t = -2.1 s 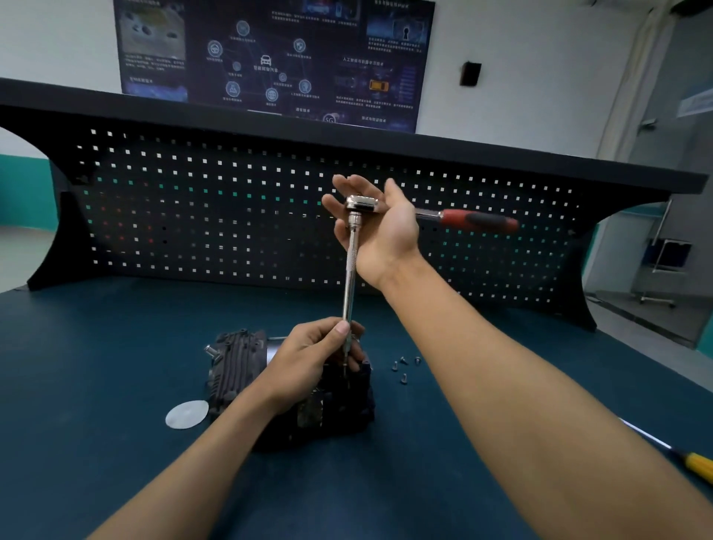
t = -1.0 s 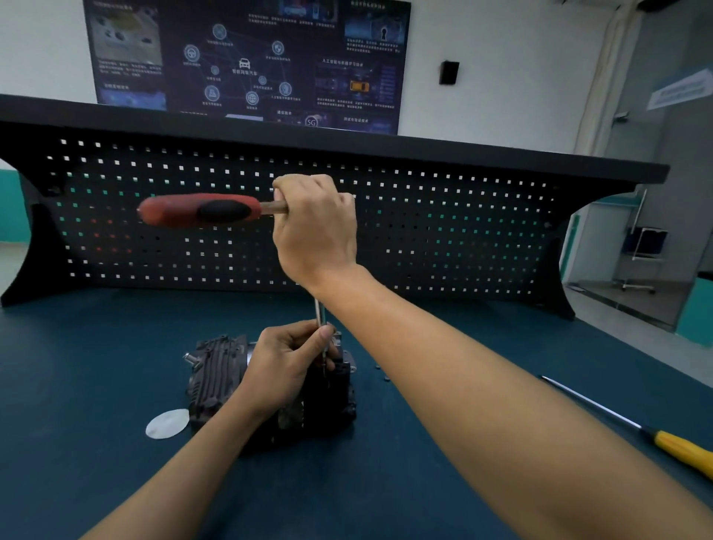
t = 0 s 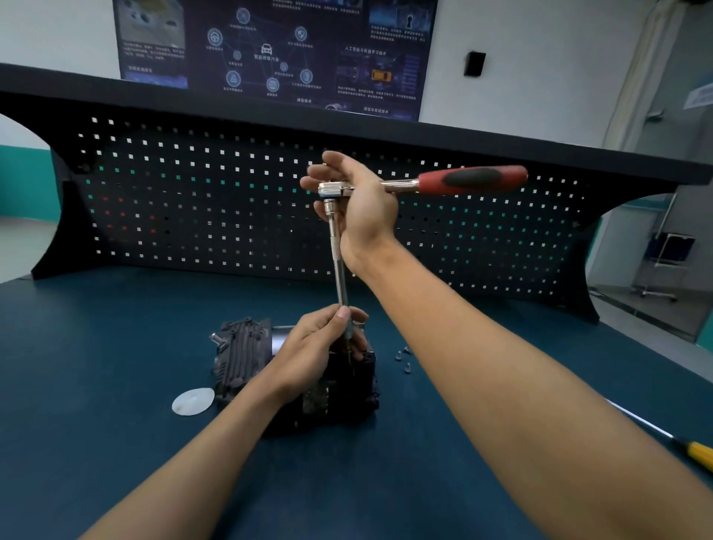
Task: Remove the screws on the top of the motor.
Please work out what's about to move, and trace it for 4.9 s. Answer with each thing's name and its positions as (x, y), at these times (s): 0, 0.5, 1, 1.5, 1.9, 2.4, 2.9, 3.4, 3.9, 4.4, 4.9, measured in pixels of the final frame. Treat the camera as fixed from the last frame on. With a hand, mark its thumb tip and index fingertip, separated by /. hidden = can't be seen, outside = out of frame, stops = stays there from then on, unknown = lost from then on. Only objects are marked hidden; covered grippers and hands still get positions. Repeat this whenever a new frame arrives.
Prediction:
ratchet wrench with red handle and extension bar: (399, 185) (428, 207) (355, 186) (323, 188) (393, 188) (468, 247) (497, 265) (541, 315) (571, 301) (504, 251) (462, 207)
left hand: (345, 307)/(366, 320) (352, 313)/(364, 328) (358, 312)/(362, 338) (359, 313)/(363, 335) (353, 310)/(366, 322) (357, 338)/(373, 317) (357, 355)/(367, 309) (376, 328)/(382, 306) (417, 372)/(424, 353) (377, 320)/(384, 335) (367, 322)/(380, 329)
right hand: (339, 166)/(320, 161) (389, 180)/(357, 177) (341, 170)/(330, 177) (331, 183)/(308, 169) (352, 177)/(333, 167) (442, 211)/(419, 203) (467, 225)/(460, 210) (514, 278)/(512, 267) (531, 272)/(518, 266) (465, 207)/(449, 225) (415, 180)/(405, 195)

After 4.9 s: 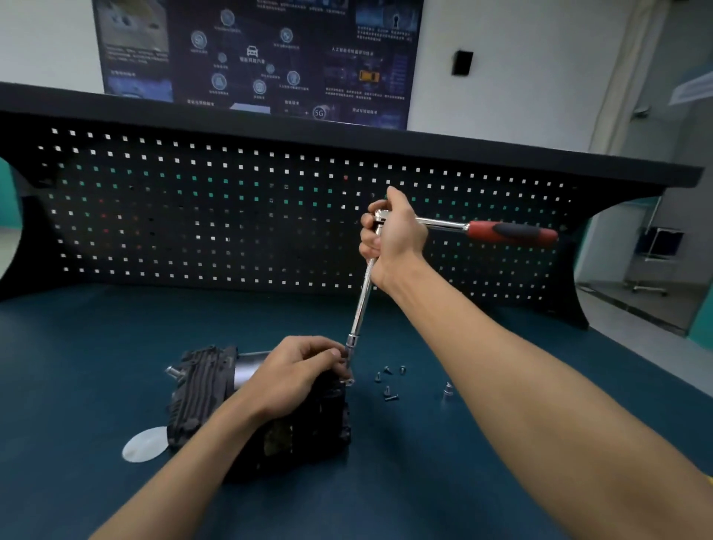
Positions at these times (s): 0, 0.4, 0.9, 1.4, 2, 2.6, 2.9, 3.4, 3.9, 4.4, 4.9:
ratchet wrench with red handle and extension bar: (435, 224) (424, 228) (417, 228) (392, 235) (383, 224) (355, 224) (369, 223) (406, 226) (377, 220) (375, 222) (309, 232)
left hand: (337, 349)/(351, 355) (343, 359)/(349, 377) (342, 360)/(352, 372) (346, 352)/(353, 360) (345, 350)/(349, 369) (348, 349)/(352, 368) (349, 349)/(351, 370) (347, 346)/(350, 360) (347, 346)/(346, 364) (350, 344)/(345, 366) (346, 346)/(356, 373)
right hand: (385, 194)/(374, 212) (372, 202)/(362, 220) (363, 202)/(353, 220) (343, 208)/(329, 218) (339, 194)/(317, 222) (357, 189)/(339, 223) (349, 190)/(331, 232) (358, 197)/(347, 224) (322, 196)/(324, 217) (339, 189)/(316, 228) (301, 197)/(306, 238)

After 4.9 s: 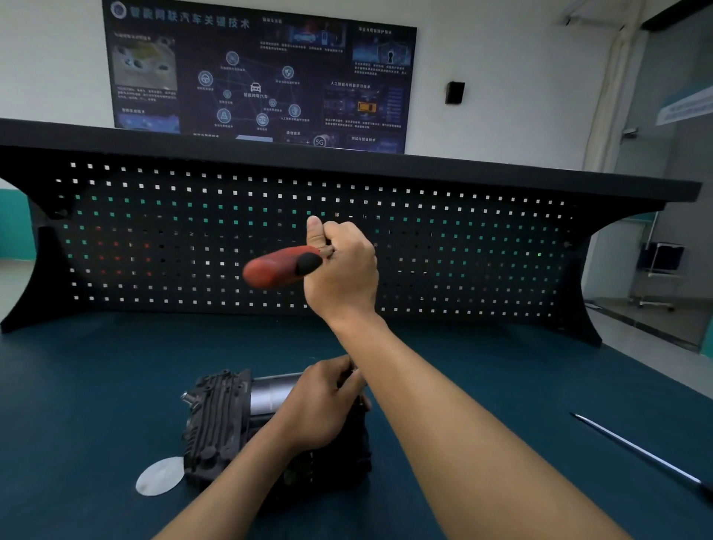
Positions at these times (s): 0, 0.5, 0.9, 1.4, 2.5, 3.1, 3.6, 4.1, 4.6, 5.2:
ratchet wrench with red handle and extension bar: (325, 253) (405, 244) (420, 250) (416, 246) (337, 245) (419, 246) (434, 257) (394, 244) (355, 239) (426, 247)
left hand: (364, 367)/(376, 394) (368, 363)/(359, 386) (367, 360)/(370, 382) (368, 361)/(368, 386) (360, 362)/(365, 382) (366, 363)/(372, 370) (370, 360)/(373, 379) (370, 361)/(374, 380) (370, 358)/(373, 375) (366, 357)/(373, 370)
right hand: (317, 220)/(323, 259) (361, 212)/(338, 248) (377, 216)/(370, 238) (372, 214)/(346, 245) (300, 219)/(285, 266) (383, 215)/(370, 240) (409, 220)/(377, 244) (385, 216)/(376, 249) (359, 220)/(351, 248) (381, 218)/(367, 239)

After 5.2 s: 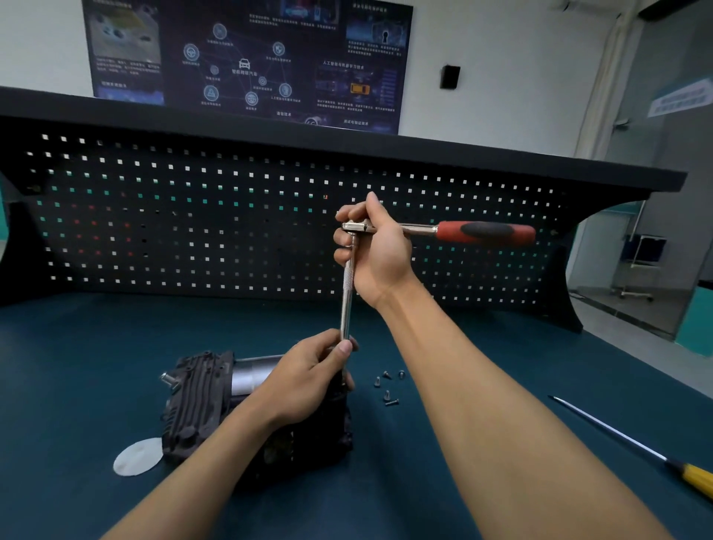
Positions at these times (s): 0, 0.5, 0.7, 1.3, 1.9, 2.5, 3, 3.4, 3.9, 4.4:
ratchet wrench with red handle and extension bar: (412, 228) (419, 234) (407, 228) (331, 223) (366, 217) (414, 232) (381, 222) (340, 227) (331, 219) (402, 222)
left hand: (349, 339)/(356, 351) (347, 339)/(354, 358) (348, 339)/(356, 359) (346, 337)/(351, 366) (344, 336)/(339, 362) (345, 342)/(353, 352) (346, 339)/(350, 353) (347, 337)/(353, 354) (345, 337)/(348, 352) (342, 332)/(351, 348)
right hand: (367, 197)/(352, 219) (375, 201)/(356, 218) (371, 195)/(344, 223) (330, 192)/(326, 229) (325, 193)/(309, 224) (369, 197)/(362, 219) (351, 192)/(326, 225) (335, 192)/(327, 228) (304, 198)/(294, 229) (358, 191)/(349, 220)

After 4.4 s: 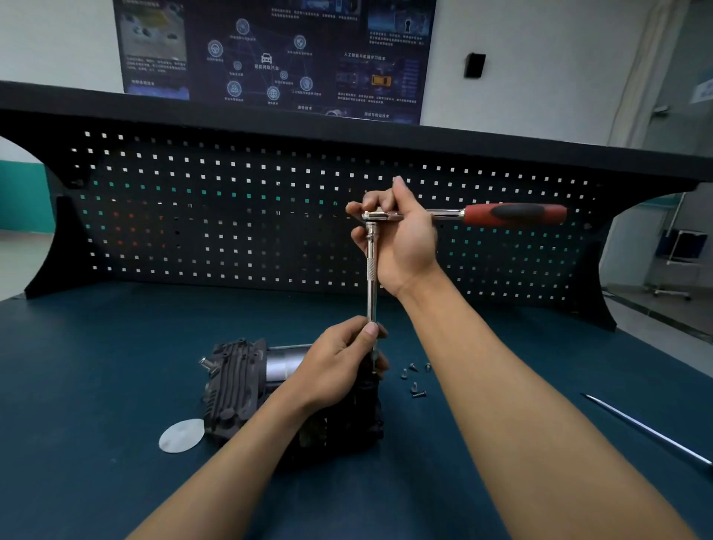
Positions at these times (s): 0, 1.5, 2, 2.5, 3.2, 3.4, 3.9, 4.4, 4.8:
ratchet wrench with red handle and extension bar: (437, 214) (326, 214) (332, 219) (407, 214) (452, 223) (456, 223) (413, 216) (328, 212) (353, 212)
left hand: (373, 323)/(382, 339) (377, 327)/(379, 355) (378, 325)/(384, 351) (378, 323)/(380, 350) (381, 325)/(381, 356) (383, 326)/(380, 355) (385, 324)/(382, 355) (381, 324)/(377, 360) (381, 324)/(380, 354)
right hand: (393, 183)/(384, 211) (342, 194)/(349, 214) (327, 191)/(334, 225) (375, 182)/(361, 221) (416, 190)/(400, 211) (419, 192)/(397, 212) (403, 185)/(382, 211) (352, 208)/(329, 197) (346, 182)/(332, 207)

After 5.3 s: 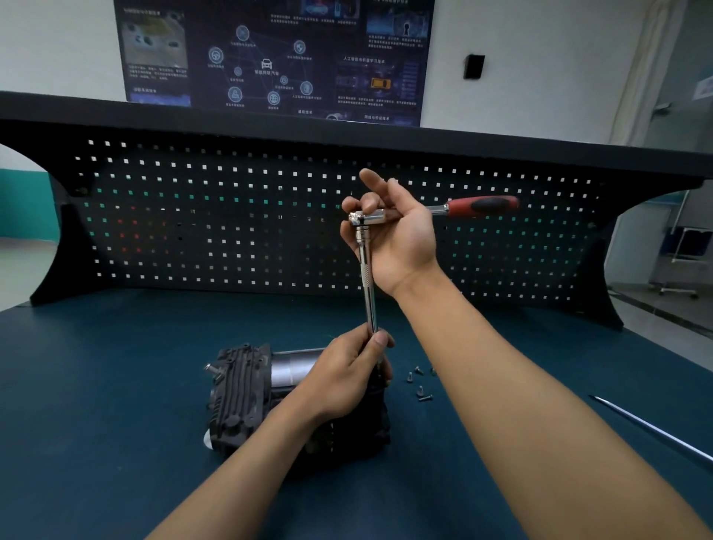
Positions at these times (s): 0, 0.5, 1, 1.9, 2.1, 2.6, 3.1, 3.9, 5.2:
ratchet wrench with red handle and extension bar: (430, 209) (439, 216) (430, 216) (350, 219) (317, 219) (341, 216) (433, 208) (421, 213) (443, 213)
left hand: (384, 331)/(391, 348) (385, 332)/(383, 358) (387, 329)/(383, 359) (388, 330)/(384, 360) (382, 333)/(380, 365) (385, 329)/(382, 356) (381, 328)/(388, 345) (387, 332)/(384, 356) (378, 325)/(393, 345)
right hand: (388, 184)/(359, 176) (395, 188)/(373, 180) (398, 187)/(375, 191) (354, 191)/(341, 182) (345, 209)/(321, 199) (326, 214)/(301, 208) (399, 171)/(362, 187) (396, 180)/(370, 207) (413, 171)/(398, 224)

